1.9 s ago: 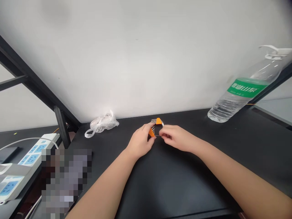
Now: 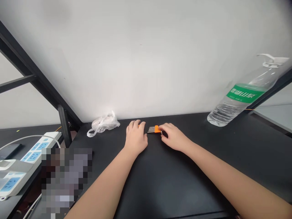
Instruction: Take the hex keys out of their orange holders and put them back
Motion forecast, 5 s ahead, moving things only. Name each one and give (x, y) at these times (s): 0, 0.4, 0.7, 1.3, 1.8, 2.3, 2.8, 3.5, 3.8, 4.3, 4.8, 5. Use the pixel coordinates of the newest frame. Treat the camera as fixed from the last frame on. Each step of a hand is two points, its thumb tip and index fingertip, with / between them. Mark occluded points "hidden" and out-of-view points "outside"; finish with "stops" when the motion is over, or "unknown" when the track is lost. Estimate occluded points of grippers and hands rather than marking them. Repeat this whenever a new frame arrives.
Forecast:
orange hex key holder: (157, 129) (154, 139) (152, 135) (151, 132) (153, 133) (149, 132) (152, 133) (152, 133) (153, 134) (155, 134) (152, 132) (152, 133)
left hand: (146, 134)/(147, 124) (155, 143)/(155, 131) (153, 140)/(155, 129) (152, 137)/(153, 125) (155, 137)/(155, 126) (149, 136)/(151, 126) (154, 137)/(155, 125) (152, 137)/(155, 127) (153, 137)/(155, 126) (157, 139)/(158, 129) (152, 137)/(153, 125) (153, 137)/(154, 125)
right hand: (164, 135)/(160, 132) (161, 142)/(161, 141) (161, 141)/(160, 139) (166, 136)/(166, 136) (161, 137)/(159, 136) (170, 133)/(167, 132) (165, 137)/(164, 137) (169, 133)/(169, 134) (169, 139)/(166, 138) (161, 136)/(159, 135) (168, 136)/(166, 137) (167, 139)/(164, 138)

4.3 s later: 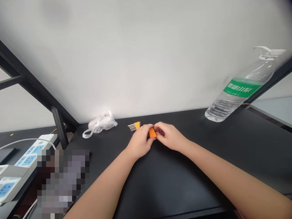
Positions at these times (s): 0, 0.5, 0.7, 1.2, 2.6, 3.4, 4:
small silver hex key: hidden hidden hidden hidden (157, 129) (163, 128) hidden
left hand: (154, 139)/(155, 128) (149, 136)/(150, 124) (150, 136)/(152, 124) (154, 139)/(156, 128) (154, 139)/(156, 128) (151, 138)/(152, 126) (155, 141)/(156, 128)
right hand: (159, 135)/(157, 134) (165, 135)/(163, 135) (164, 137)/(162, 137) (158, 134)/(156, 133) (160, 131)/(158, 132) (170, 128)/(166, 128) (160, 131)/(157, 129)

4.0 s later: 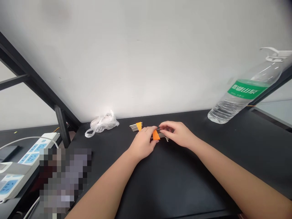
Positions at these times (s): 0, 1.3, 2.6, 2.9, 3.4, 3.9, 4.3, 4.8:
orange hex key holder: (156, 135) (151, 130) (147, 129) (148, 128) (152, 132) (153, 132) (151, 132) (151, 134)
largest silver hex key: (159, 138) (159, 138) (159, 136) (159, 130) (159, 134) (158, 136) (155, 138) (154, 140)
left hand: (157, 140)/(158, 128) (152, 135)/(152, 124) (149, 133)/(149, 122) (148, 133)/(149, 122) (154, 136)/(153, 125) (153, 137)/(154, 126) (150, 137)/(154, 125) (149, 138)/(155, 127)
right hand: (162, 130)/(159, 129) (167, 135)/(165, 134) (169, 134)/(169, 137) (170, 131)/(169, 134) (167, 133)/(161, 134) (162, 139)/(162, 141) (168, 136)/(168, 139) (169, 139)/(170, 140)

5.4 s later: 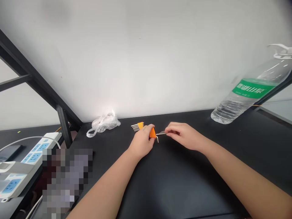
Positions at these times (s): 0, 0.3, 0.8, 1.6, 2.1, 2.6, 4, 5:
largest silver hex key: (157, 139) (160, 139) (161, 140) (158, 138) (159, 138) (161, 139) (164, 141) (164, 141)
medium silver hex key: hidden hidden hidden hidden hidden hidden (166, 138) (165, 131)
left hand: (152, 138)/(156, 126) (156, 140)/(157, 128) (155, 139)/(160, 129) (153, 136)/(157, 125) (154, 136)/(158, 126) (157, 138)/(159, 128) (160, 141)/(161, 128) (161, 141)/(161, 129)
right hand: (168, 133)/(167, 137) (167, 136)/(161, 139) (163, 134)/(162, 136) (170, 133)/(169, 135) (169, 131)/(166, 135) (170, 131)/(167, 134) (176, 140)/(176, 140) (172, 131)/(171, 134)

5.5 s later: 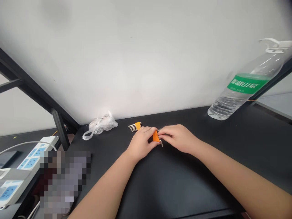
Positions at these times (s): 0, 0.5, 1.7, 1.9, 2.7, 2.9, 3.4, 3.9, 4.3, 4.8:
left hand: (160, 143)/(159, 134) (158, 140)/(158, 130) (155, 140)/(155, 129) (156, 140)/(155, 129) (161, 143)/(160, 134) (162, 143)/(160, 133) (161, 142)/(158, 130) stops
right hand: (164, 135)/(159, 138) (163, 129)/(163, 132) (168, 133)/(166, 136) (169, 132)/(166, 136) (161, 133)/(159, 135) (160, 133)/(161, 135) (170, 133)/(170, 134) (173, 133)/(173, 136) (171, 133)/(169, 135) (171, 134)/(165, 136)

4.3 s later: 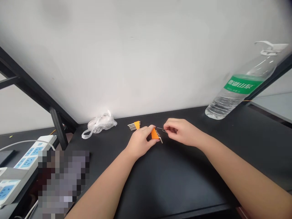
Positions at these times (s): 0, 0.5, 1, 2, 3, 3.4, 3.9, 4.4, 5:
orange hex key holder: (137, 125) (137, 125) (137, 125) (137, 125) (137, 125) (137, 125) (139, 127) (142, 129) (150, 133)
orange hex key holder: (155, 134) (155, 135) (157, 136) (155, 135) (156, 135) (158, 138) (161, 129) (164, 126) hidden
left hand: (158, 140)/(157, 129) (159, 141)/(158, 129) (161, 142)/(161, 131) (158, 141)/(159, 127) (159, 142)/(160, 128) (160, 142)/(164, 132) (147, 133)/(141, 118) (144, 133)/(142, 123) (154, 139)/(152, 124)
right hand: (170, 132)/(169, 133) (170, 132)/(164, 134) (164, 132)/(165, 133) (170, 134)/(170, 135) (169, 132)/(167, 135) (161, 132)/(164, 130) (160, 130)/(161, 132) (165, 127)/(164, 128) (166, 128)/(159, 122)

